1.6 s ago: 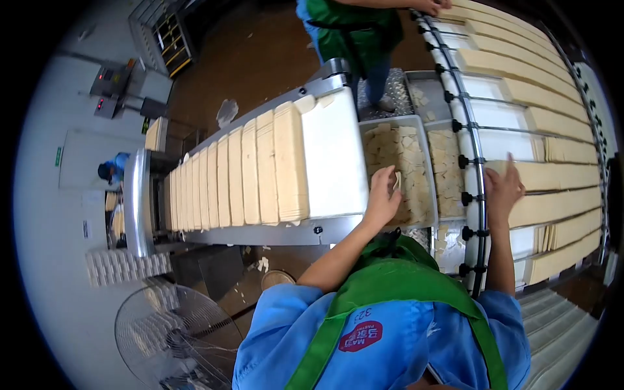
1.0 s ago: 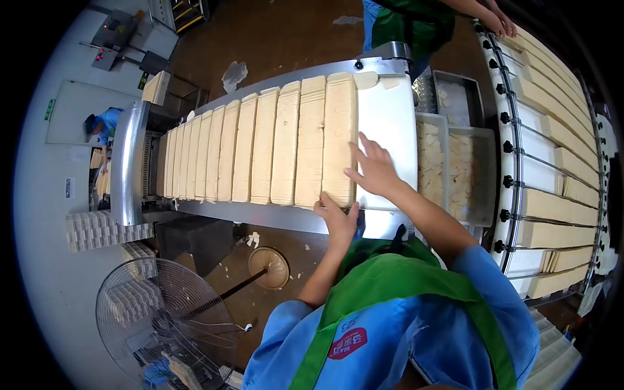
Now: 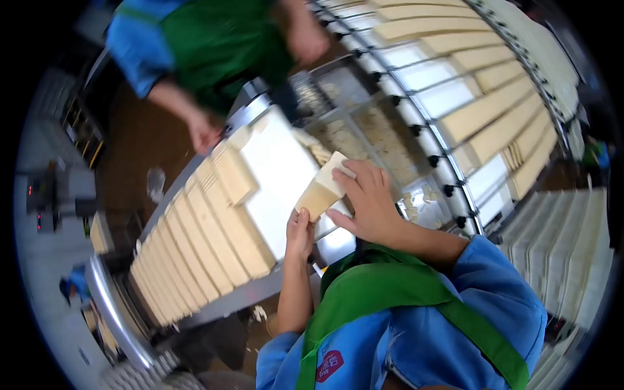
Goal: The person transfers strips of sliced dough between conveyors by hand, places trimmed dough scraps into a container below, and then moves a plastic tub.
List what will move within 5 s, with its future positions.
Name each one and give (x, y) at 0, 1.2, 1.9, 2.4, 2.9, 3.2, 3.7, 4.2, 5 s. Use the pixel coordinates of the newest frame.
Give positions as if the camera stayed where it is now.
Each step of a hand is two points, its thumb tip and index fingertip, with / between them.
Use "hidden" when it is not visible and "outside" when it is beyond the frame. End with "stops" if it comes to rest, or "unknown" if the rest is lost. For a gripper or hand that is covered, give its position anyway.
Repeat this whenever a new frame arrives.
short sliced dough strip: (322, 190) (526, 159) (514, 156) (514, 156) (514, 156) (514, 156) (514, 156) (514, 156) hidden
medium sliced dough strip: (215, 244) (215, 244) (215, 244) (215, 244) (215, 244) (215, 244) (215, 244) (219, 250) (230, 243)
square dough scrap: hidden (494, 181) (433, 154) hidden hidden hidden hidden hidden hidden
left hand: (306, 208)/(303, 199) (496, 178)/(496, 183) (431, 159)/(431, 155) (339, 214)/(338, 204) (244, 282)/(235, 283) (240, 282)/(230, 283) (245, 280)/(233, 282) (244, 274)/(232, 277) (244, 266)/(221, 264)
right hand: (335, 206)/(341, 171) (511, 154)/(517, 155) (503, 145)/(518, 141) (398, 163)/(397, 136) (266, 258)/(260, 251) (255, 279)/(249, 274) (281, 275)/(279, 271) (222, 282)/(210, 267) (220, 228)/(225, 207)

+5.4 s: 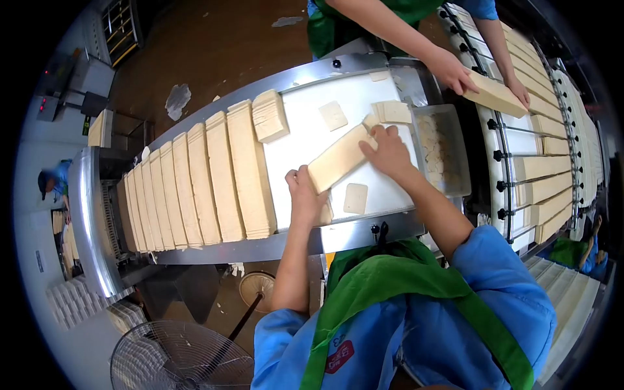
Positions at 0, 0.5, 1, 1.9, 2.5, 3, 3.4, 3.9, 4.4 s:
medium sliced dough strip: (339, 159) (337, 158) (485, 145) (539, 146) (548, 147) (539, 146) (559, 149) hidden hidden
square dough scrap: hidden hidden hidden (522, 147) (527, 146) (513, 142) (462, 139) hidden hidden
left hand: (324, 193)/(305, 167) (333, 185)/(303, 171) (444, 165)/(435, 164) (527, 148)/(521, 153) (532, 147)/(527, 150) (519, 146)/(512, 149) (475, 171)/(463, 151) (300, 221)/(269, 230) (283, 219)/(250, 220)
right hand: (362, 147)/(375, 134) (360, 151)/(365, 136) (515, 137)/(515, 144) (544, 140)/(545, 145) (546, 142)/(553, 150) (545, 144)/(551, 147) (519, 147)/(522, 137) (424, 179)/(419, 166) (283, 148)/(285, 122)

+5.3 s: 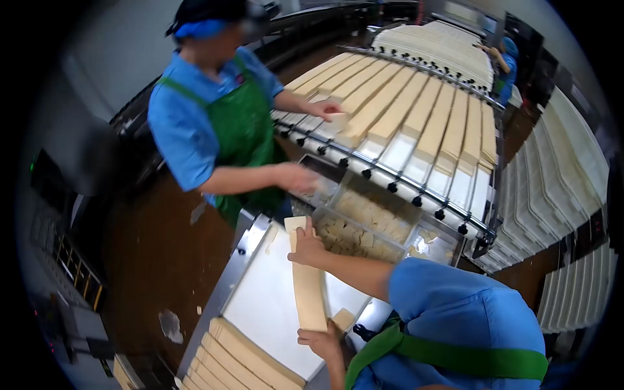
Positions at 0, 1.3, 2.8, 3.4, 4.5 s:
long sliced dough strip: (308, 278) (485, 196) (482, 163) stops
sliced dough stack: hidden hidden (431, 137) (416, 120) (412, 123)
left hand: (331, 323)/(303, 330) (480, 243)/(492, 233) (415, 166)/(407, 154) (417, 126)/(410, 128) (401, 143)/(378, 146)
right hand: (291, 258)/(299, 230) (482, 164)/(484, 159) (441, 144)/(439, 137) (416, 106)/(423, 105) (440, 115)/(432, 107)

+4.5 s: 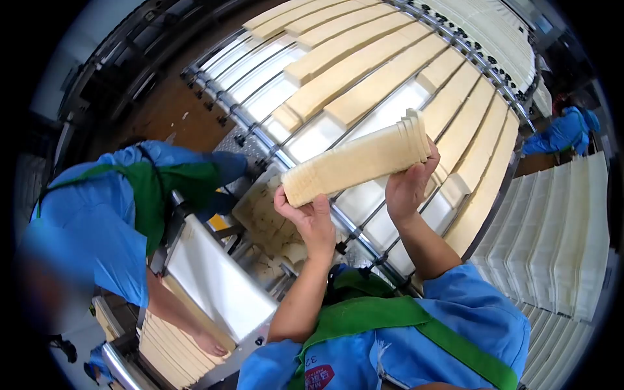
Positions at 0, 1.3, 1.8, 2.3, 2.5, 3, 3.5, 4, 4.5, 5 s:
long sliced dough strip: hidden (181, 329) (183, 327) (189, 325) (197, 305) (260, 247) (368, 135) (390, 117) stops
square dough scrap: hidden hidden hidden hidden hidden hidden hidden (352, 162) (321, 176) (267, 257)
left hand: (322, 193)/(285, 183) (222, 343)/(206, 346) (225, 350)/(210, 356) (222, 348)/(205, 349) (228, 340)/(209, 334) (249, 294)/(217, 283) (334, 192)/(325, 162) (358, 172)/(354, 141) (313, 193)/(316, 172) (242, 286)/(223, 276)
right hand: (419, 166)/(417, 134) (328, 238)/(341, 232) (183, 302)/(173, 285) (163, 298)/(158, 279) (172, 272)/(176, 243) (290, 184)/(329, 162) (399, 85)/(412, 90) (415, 82)/(421, 84) (371, 179)/(372, 167) (344, 207)/(337, 202)

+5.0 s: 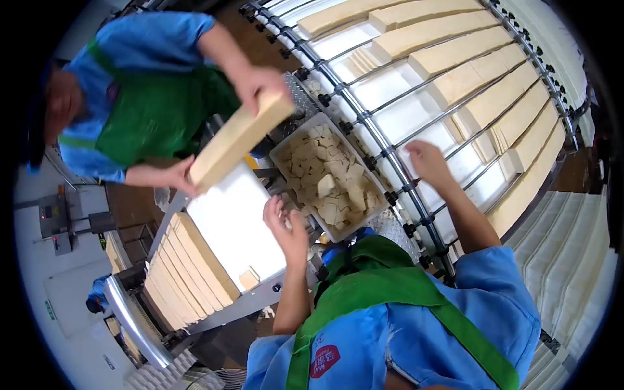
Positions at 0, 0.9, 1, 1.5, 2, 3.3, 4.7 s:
long sliced dough strip: (207, 255) (204, 254) (208, 254) (227, 239) (331, 214) (467, 203) hidden
long sliced dough strip: (194, 263) (194, 263) (194, 263) (194, 263) (194, 263) hidden (190, 278)
left hand: (292, 212)/(273, 197) (233, 286)/(217, 293) (233, 286)/(217, 292) (241, 283)/(220, 278) (291, 265)/(267, 244) (416, 238)/(432, 214) (227, 298)/(210, 303)
right hand: (413, 151)/(406, 146) (196, 234)/(191, 213) (181, 239)/(176, 220) (198, 211)/(200, 183) (373, 178)/(415, 167) (495, 160)/(514, 160) (171, 254)/(167, 234)

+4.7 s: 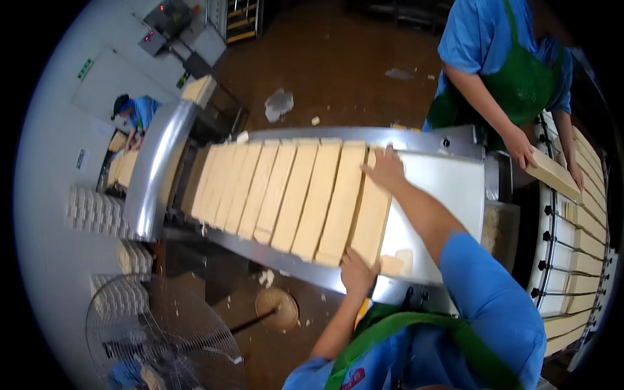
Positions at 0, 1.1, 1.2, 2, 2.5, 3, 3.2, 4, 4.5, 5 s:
long sliced dough strip: (371, 210) (550, 310) (552, 313) (568, 317) (579, 315) (579, 315) (579, 315) hidden hidden hidden
long sliced dough strip: hidden hidden hidden hidden hidden (357, 212) (357, 212) (347, 207) (350, 202) (360, 205)
square dough scrap: hidden hidden hidden (546, 309) (536, 283) hidden hidden hidden hidden hidden
loose dough slices: (396, 263) (396, 263) (396, 263) (396, 263) (396, 263) (396, 263) (440, 267) (453, 282) hidden hidden
left hand: (377, 263)/(347, 249) (528, 320)/(547, 296) (529, 327)/(548, 302) (542, 314)/(553, 303) (534, 284)/(541, 267) (481, 288)/(483, 272) (459, 293)/(459, 282) (340, 265)/(316, 258) (357, 258)/(327, 245) (361, 261)/(331, 241)
right hand: (364, 166)/(378, 149) (563, 301)/(561, 309) (563, 302)/(560, 307) (572, 301)/(575, 303) (542, 304)/(554, 295) (540, 308)/(559, 292) (539, 295)/(550, 280) (441, 293)/(438, 283) (359, 191)/(365, 167) (361, 161)/(377, 145)

